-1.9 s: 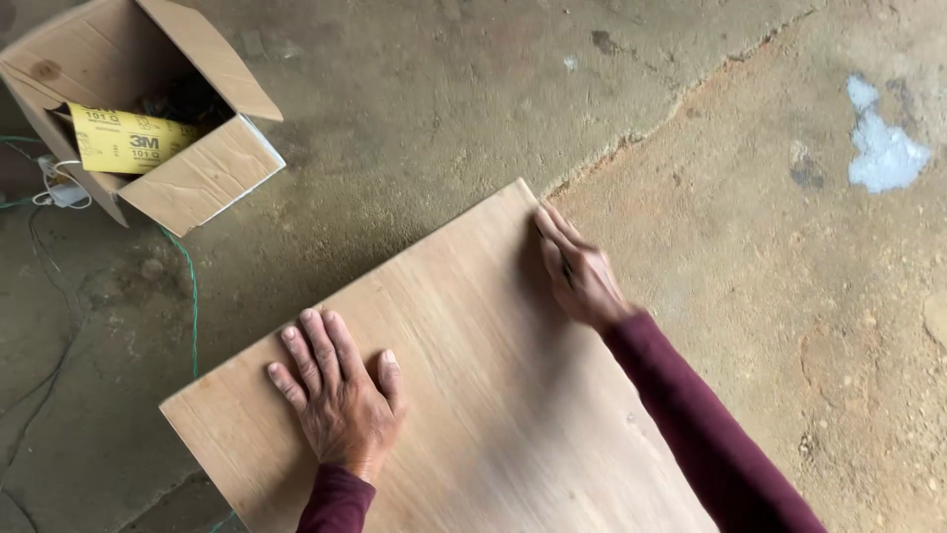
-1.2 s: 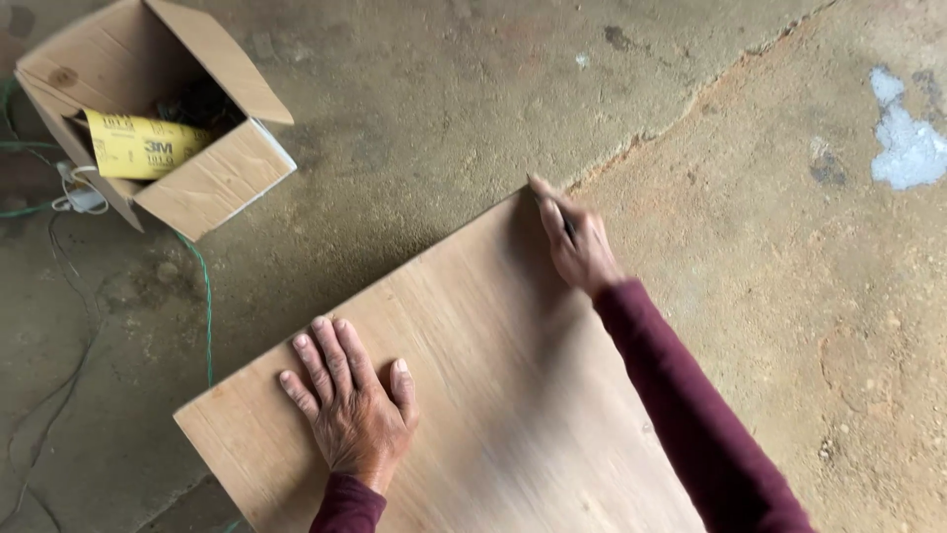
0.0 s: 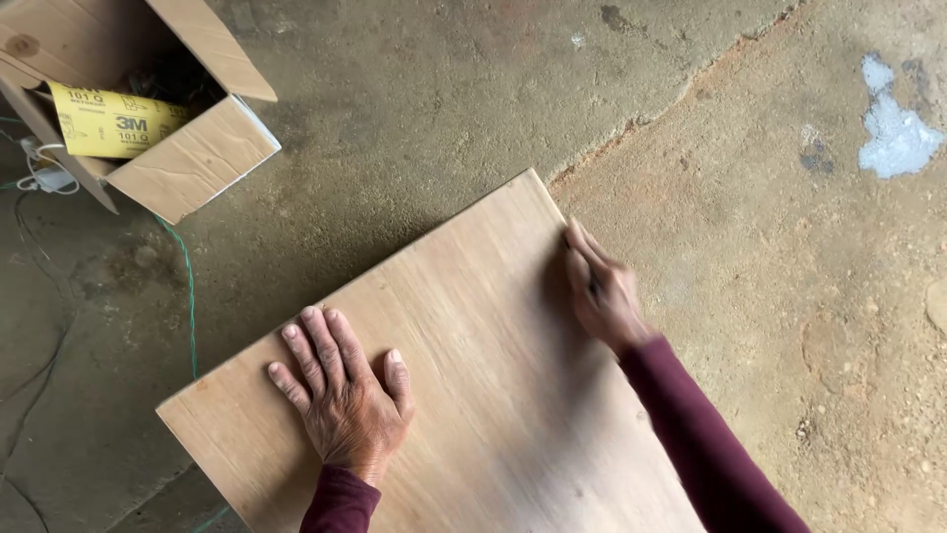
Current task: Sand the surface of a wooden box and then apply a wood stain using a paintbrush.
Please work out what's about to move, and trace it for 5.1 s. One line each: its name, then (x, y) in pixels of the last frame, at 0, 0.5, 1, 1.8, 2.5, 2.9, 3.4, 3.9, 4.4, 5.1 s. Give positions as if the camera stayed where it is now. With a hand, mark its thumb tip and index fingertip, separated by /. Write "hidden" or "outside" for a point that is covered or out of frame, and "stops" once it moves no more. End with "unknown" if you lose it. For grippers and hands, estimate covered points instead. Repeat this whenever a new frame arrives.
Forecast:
dark gray piece of sandpaper: (592, 277) (599, 323) (636, 392) hidden hidden hidden hidden hidden hidden hidden
left hand: (391, 354)/(325, 315) (390, 357)/(322, 315) (387, 357)/(320, 317) (386, 361)/(316, 323) (382, 364)/(311, 329) (387, 363)/(317, 329) (384, 362)/(316, 329) (394, 362)/(323, 327) (434, 351)/(356, 320) (515, 352)/(456, 309)
right hand: (572, 253)/(567, 219) (584, 293)/(590, 256) (617, 354)/(616, 318) (564, 296)/(576, 261) (501, 210)/(505, 168) (528, 240)/(537, 203) (611, 369)/(624, 335) (684, 455)/(697, 424) (700, 487)/(708, 454) (723, 488)/(743, 459)

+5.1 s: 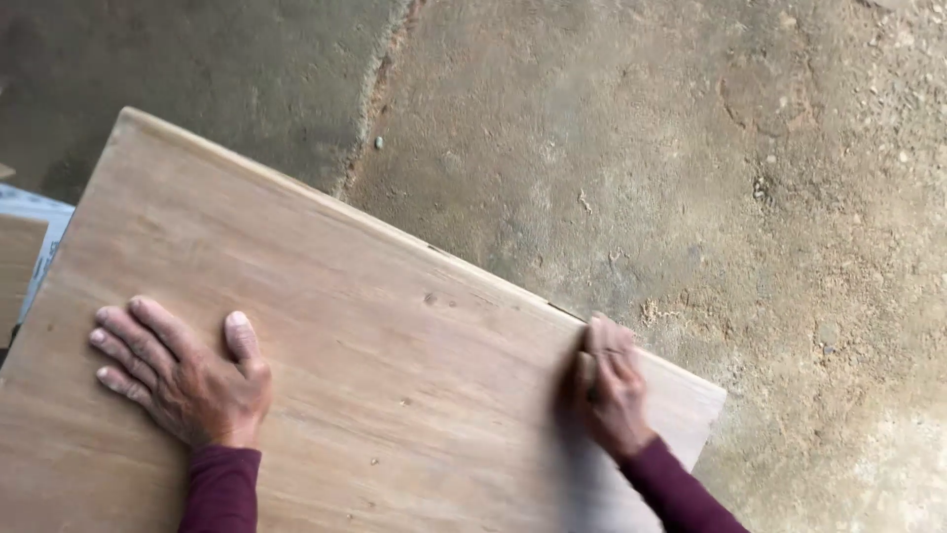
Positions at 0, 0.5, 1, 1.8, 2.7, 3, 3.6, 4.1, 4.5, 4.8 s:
dark gray piece of sandpaper: hidden hidden (702, 399) hidden hidden (528, 357) (284, 296) (174, 241) (165, 207) (394, 318)
left hand: (238, 322)/(134, 305) (267, 313)/(160, 309) (416, 296)/(333, 262) (416, 304)/(334, 270) (353, 343)/(303, 290) (177, 411)/(76, 387) (147, 418)/(45, 390) (133, 429)/(38, 399) (144, 428)/(53, 401) (159, 416)/(59, 394)
right hand: (575, 360)/(584, 322) (666, 397)/(670, 362) (692, 403)/(685, 367) (624, 351)/(585, 331) (634, 393)/(613, 355) (517, 378)/(525, 315) (260, 359)/(242, 298) (144, 296)/(116, 230) (170, 289)/(139, 225) (373, 372)/(350, 320)

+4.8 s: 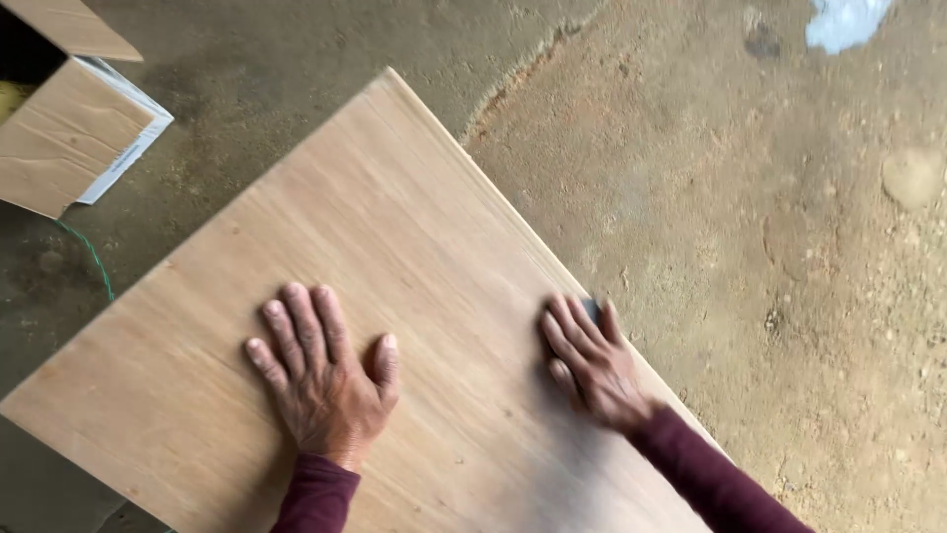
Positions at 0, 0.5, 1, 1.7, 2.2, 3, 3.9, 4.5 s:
dark gray piece of sandpaper: (586, 317) (680, 413) hidden hidden hidden hidden hidden (303, 180)
left hand: (386, 335)/(318, 289) (390, 340)/(317, 294) (389, 340)/(319, 294) (384, 339)/(317, 292) (303, 387)/(274, 324) (214, 361)/(159, 300) unknown
right hand: (550, 357)/(542, 307) (650, 450)/(642, 400) (683, 461)/(678, 412) (664, 439)/(662, 394) (431, 227)/(440, 180) (507, 290)/(516, 254) (412, 267)/(463, 221) (415, 199)/(457, 178)

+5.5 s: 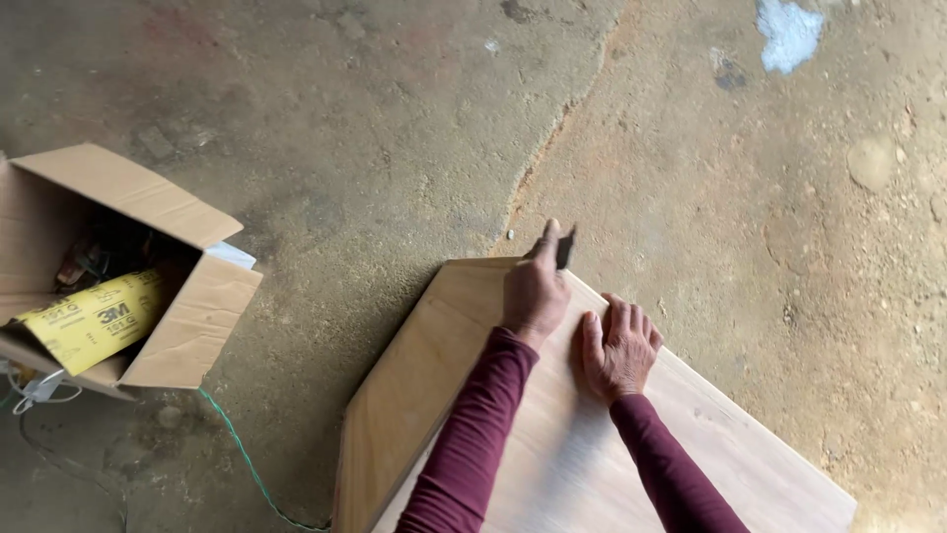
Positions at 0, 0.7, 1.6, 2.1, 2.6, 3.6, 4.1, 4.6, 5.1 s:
dark gray piece of sandpaper: (561, 252) (564, 274) (558, 279) (475, 394) (353, 519) outside (391, 500) (452, 374) (560, 528)
left hand: (553, 267)/(543, 225) (548, 300)/(548, 258) (543, 298)/(538, 263) (463, 395)/(454, 372) (351, 521)/(340, 493) outside/(332, 520) (396, 482)/(387, 451) (439, 373)/(444, 347) (546, 525)/(555, 493)
right hand: (591, 313)/(609, 294) (591, 309)/(607, 290) (588, 310)/(603, 291) (582, 304)/(601, 289) (587, 298)/(609, 286) (588, 314)/(607, 298) (568, 309)/(586, 290) (568, 360)/(610, 316) (644, 453)/(680, 415)

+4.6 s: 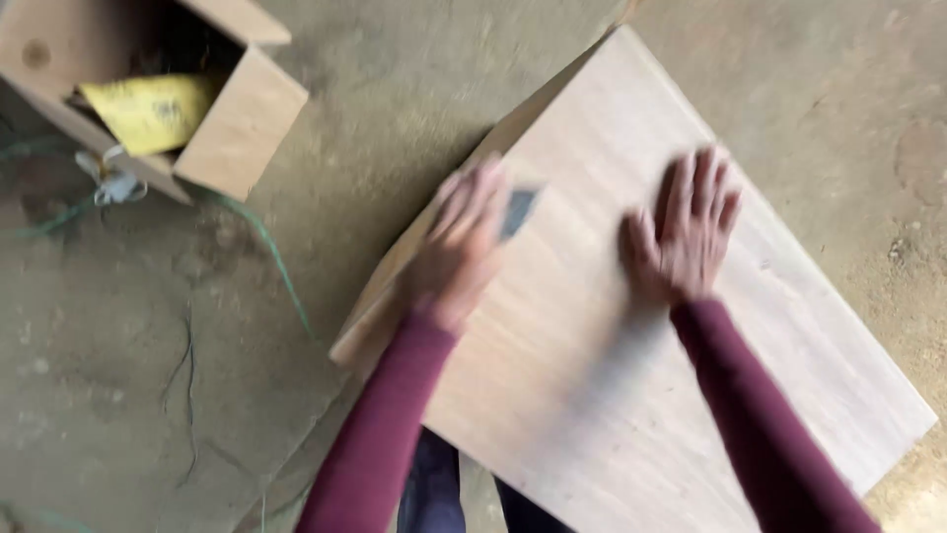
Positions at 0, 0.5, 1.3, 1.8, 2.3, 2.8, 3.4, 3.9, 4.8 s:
dark gray piece of sandpaper: (505, 212) (617, 397) (556, 242) (697, 307) (808, 338) (827, 304) (807, 256) (797, 238) (889, 316)
left hand: (491, 215)/(496, 175) (601, 394)/(614, 360) (592, 261)/(597, 233) (681, 321)/(723, 296) (785, 338)/(816, 324) (811, 312)/(845, 291) (783, 254)/(814, 236) (774, 255)/(811, 222) (889, 335)/(912, 329)
right hand: (644, 211)/(703, 160) (727, 336)/(778, 297) (832, 405)/(887, 390) (842, 403)/(898, 402) (855, 405)/(903, 419) (860, 418)/(912, 435) (857, 423)/(906, 441) (855, 420)/(899, 435) (860, 416)/(913, 433)

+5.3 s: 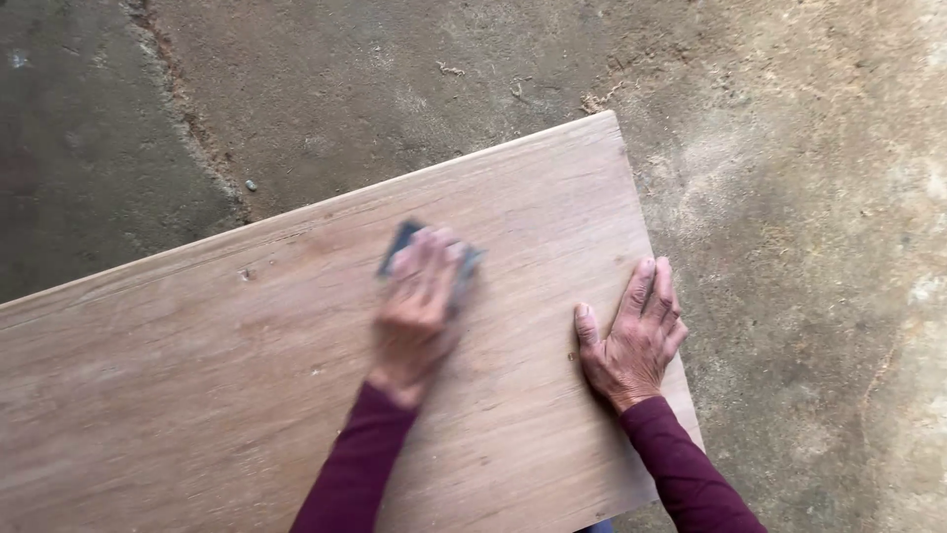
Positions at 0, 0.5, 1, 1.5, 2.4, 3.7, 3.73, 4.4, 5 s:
dark gray piece of sandpaper: (429, 262) (404, 351) (434, 400) (442, 412) outside outside outside (521, 523) (480, 491)
left hand: (462, 275)/(466, 244) (417, 380)/(419, 344) (438, 422)/(438, 388) (444, 437)/(445, 408) outside outside outside (544, 532)/(547, 508) (506, 496)/(508, 471)
right hand: (579, 308)/(650, 264) (574, 315)/(641, 273) (581, 311)/(643, 272) (571, 310)/(629, 269) (559, 303)/(616, 259) (671, 400)/(692, 367) (673, 402)/(685, 374) (702, 418)/(668, 417) (709, 424)/(674, 427)

